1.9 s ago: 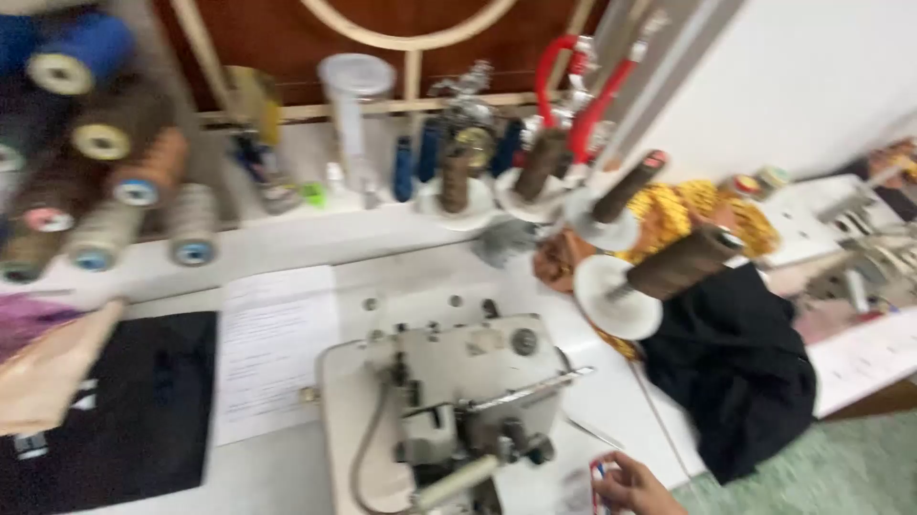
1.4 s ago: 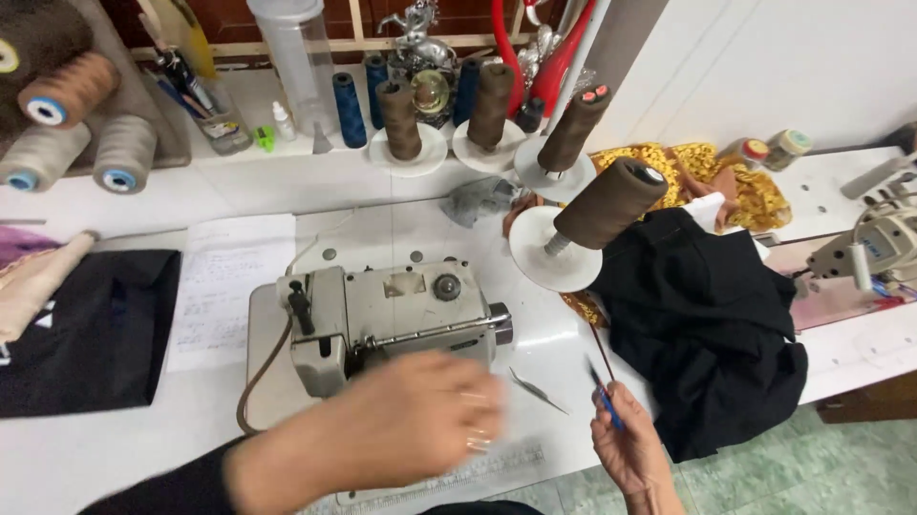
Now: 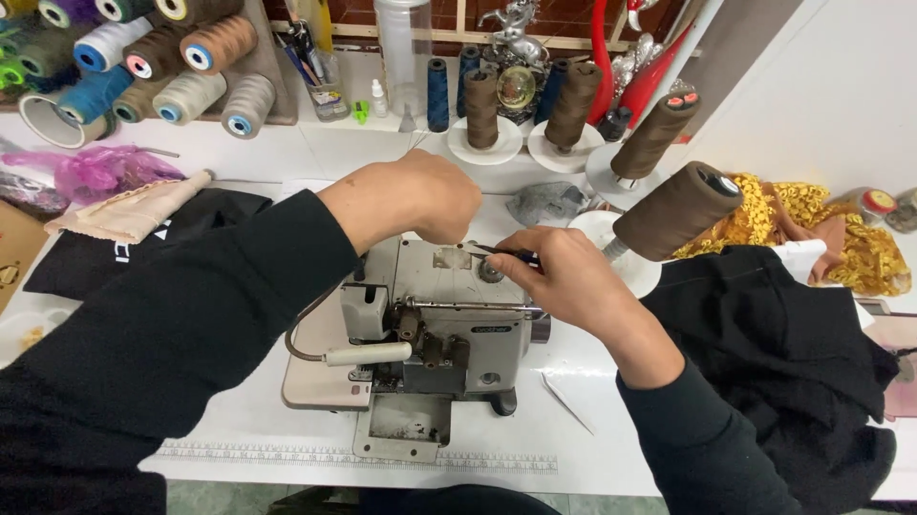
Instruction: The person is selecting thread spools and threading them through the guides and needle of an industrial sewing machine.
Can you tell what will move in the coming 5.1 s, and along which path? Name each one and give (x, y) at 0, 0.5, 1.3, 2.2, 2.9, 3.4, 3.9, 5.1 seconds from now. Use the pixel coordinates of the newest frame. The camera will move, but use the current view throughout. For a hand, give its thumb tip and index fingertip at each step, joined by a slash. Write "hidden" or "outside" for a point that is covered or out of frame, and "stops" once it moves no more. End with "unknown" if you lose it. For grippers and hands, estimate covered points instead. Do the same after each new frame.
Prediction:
blue and red thread snips: (509, 255) (487, 241) (529, 263) (646, 409) (601, 381) (608, 388) stops
large brown thread cone: (676, 210) (676, 210) (676, 210) (663, 217) (676, 189) (716, 163) (457, 323) (410, 344)
left hand: (445, 218)/(434, 229) (453, 221)/(433, 228) (460, 211)/(432, 227) (680, 241)/(712, 194) (695, 207)/(714, 167) (712, 195)/(758, 144) (446, 340)/(471, 298) (378, 355)/(380, 301)
right hand: (493, 256)/(495, 254) (468, 244)/(475, 242) (506, 264)/(515, 265) (627, 409)/(627, 405) (594, 384)/(599, 369) (669, 364)/(664, 353) (570, 285)/(538, 229) (529, 152)/(523, 166)

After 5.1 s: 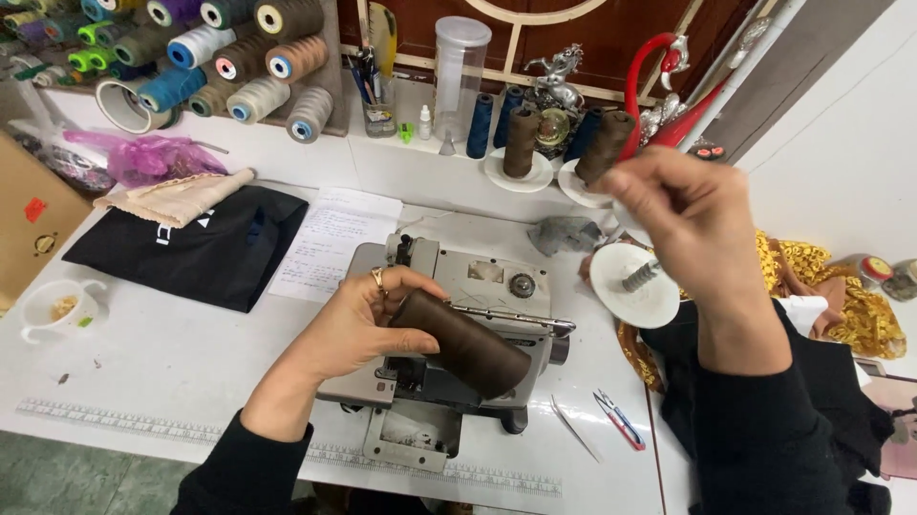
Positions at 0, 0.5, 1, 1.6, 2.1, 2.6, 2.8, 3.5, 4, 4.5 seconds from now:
large brown thread cone: (461, 345) (432, 370) (434, 351) (390, 222) (415, 263) (369, 202) (371, 168) (336, 156) (298, 192) (190, 174)
clear plastic canister with lid: (458, 83) (458, 83) (458, 83) (458, 83) (458, 83) (458, 83) (458, 83) (455, 74) (448, 76) (342, 120)
left hand: (435, 350)/(441, 301) (381, 324)/(414, 296) (394, 301)/(404, 277) (355, 225)/(350, 215) (392, 222)/(386, 212) (324, 135)/(353, 138) (358, 146)/(348, 139) (305, 134)/(298, 127) (271, 178)/(262, 168) (148, 166)/(131, 168)
right hand: (603, 181)/(593, 193) (545, 193)/(539, 196) (490, 277)/(474, 287) (439, 317)/(438, 321) (430, 218)/(433, 229) (451, 164)/(429, 174) (397, 154)/(390, 166) (444, 46)/(476, 15) (428, 59)/(459, 17) (332, 124)/(326, 52)

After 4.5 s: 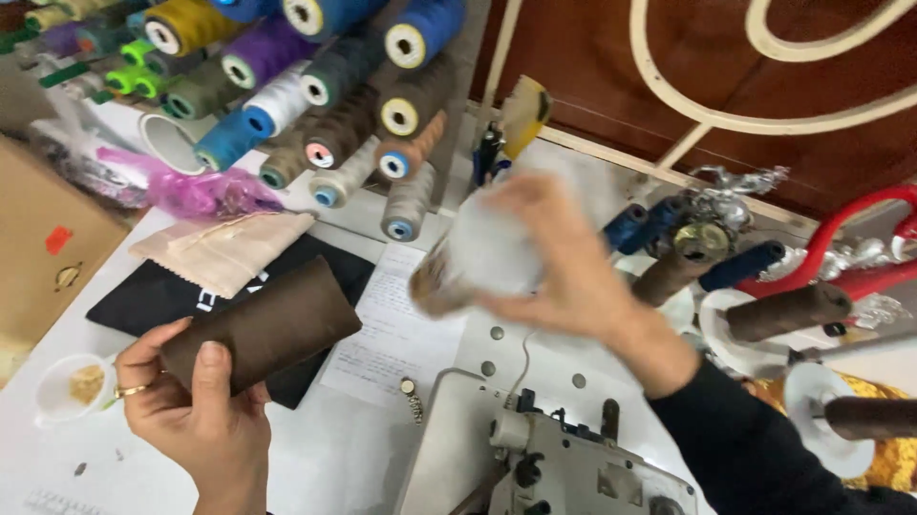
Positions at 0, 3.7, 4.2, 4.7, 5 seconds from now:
large brown thread cone: (264, 329) (656, 190) stops
slim brown thread cone: (668, 275) (684, 270) (677, 267) (747, 250) (682, 367)
clear plastic canister with lid: (470, 257) (323, 229) stops
left hand: (213, 346)/(189, 335) (687, 277)/(702, 239) (683, 273)/(700, 240) (756, 262)/(747, 220) (707, 376)/(695, 343)

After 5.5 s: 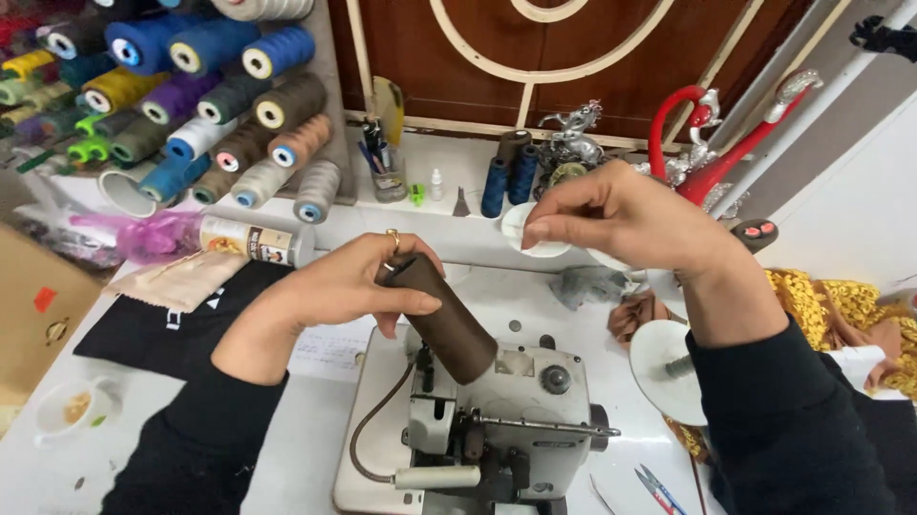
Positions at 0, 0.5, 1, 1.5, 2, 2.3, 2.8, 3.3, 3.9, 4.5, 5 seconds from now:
slim brown thread cone: (441, 318) (377, 282) (414, 438) (382, 321) (466, 402) (472, 320) (455, 140) (478, 158) stops
brown thread cone: (631, 208) (631, 208) (631, 208) (631, 208) (631, 208) (631, 208) (631, 208) (631, 208) (631, 208) (642, 197) (602, 204)
left hand: (436, 304)/(443, 280) (348, 293)/(354, 280) (346, 391)/(370, 360) (334, 333)/(344, 313) (412, 363)/(422, 341) (437, 306)/(437, 301) (458, 135)/(434, 118) (489, 151)/(468, 141) (612, 188)/(617, 163) (655, 205)/(656, 174) (616, 202)/(595, 190)
right hand: (523, 235)/(513, 253) (419, 374)/(404, 382) (421, 340)/(419, 347) (438, 408)/(435, 407) (484, 315)/(481, 325) (518, 285)/(507, 296) (568, 319)/(564, 334) (580, 363)/(583, 383) (578, 364)/(577, 375) (612, 382)/(608, 397) (690, 295)/(661, 271)

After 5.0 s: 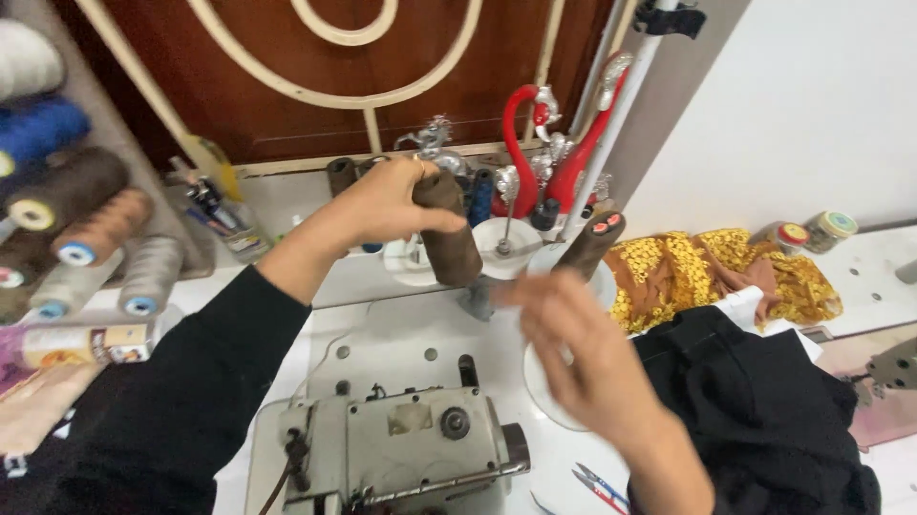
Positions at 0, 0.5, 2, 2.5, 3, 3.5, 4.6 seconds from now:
brown thread cone: (447, 229) (351, 393) (293, 388) (311, 396) (310, 238) (308, 181) (309, 194)
left hand: (461, 224)/(439, 214) (364, 380)/(373, 342) (244, 393)/(251, 358) (295, 382)/(292, 351) (310, 219)/(282, 201) (319, 173)/(294, 146) (586, 276)/(616, 206)
right hand: (529, 321)/(494, 304) (419, 367)/(427, 369) (343, 477)/(342, 493) (357, 413)/(349, 428) (448, 292)/(438, 309) (462, 323)/(459, 340) (482, 399)/(480, 410)

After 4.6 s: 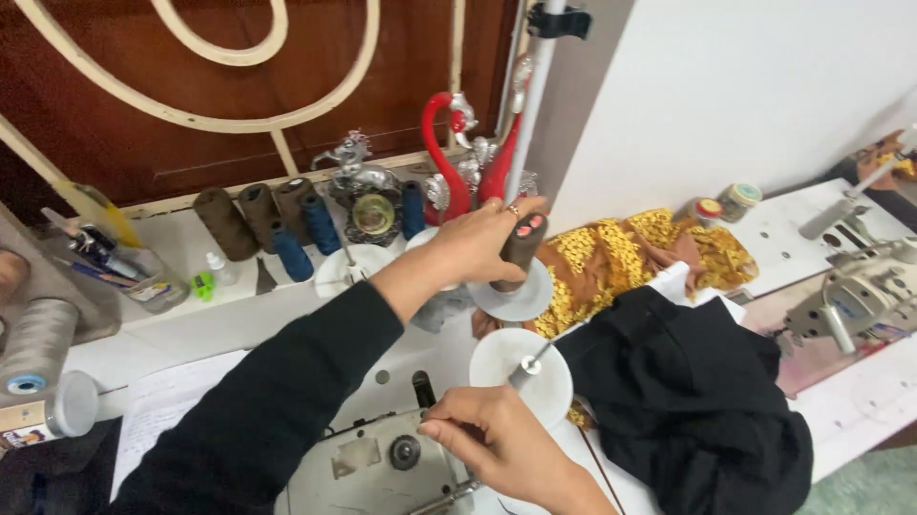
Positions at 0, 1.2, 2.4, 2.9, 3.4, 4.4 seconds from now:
brown thread cone with red stickers: (517, 252) (421, 317) (181, 469) (262, 482) (276, 477) (182, 210)
left hand: (519, 277)/(539, 203) (427, 339)/(423, 279) (125, 505)/(101, 458) (198, 490)/(190, 440) (179, 461)/(212, 410) (169, 190)/(142, 130)
right hand: (422, 425)/(423, 436) (462, 291)/(420, 267) outside (234, 453)/(232, 471) (262, 408)/(258, 422) (397, 381)/(405, 392)

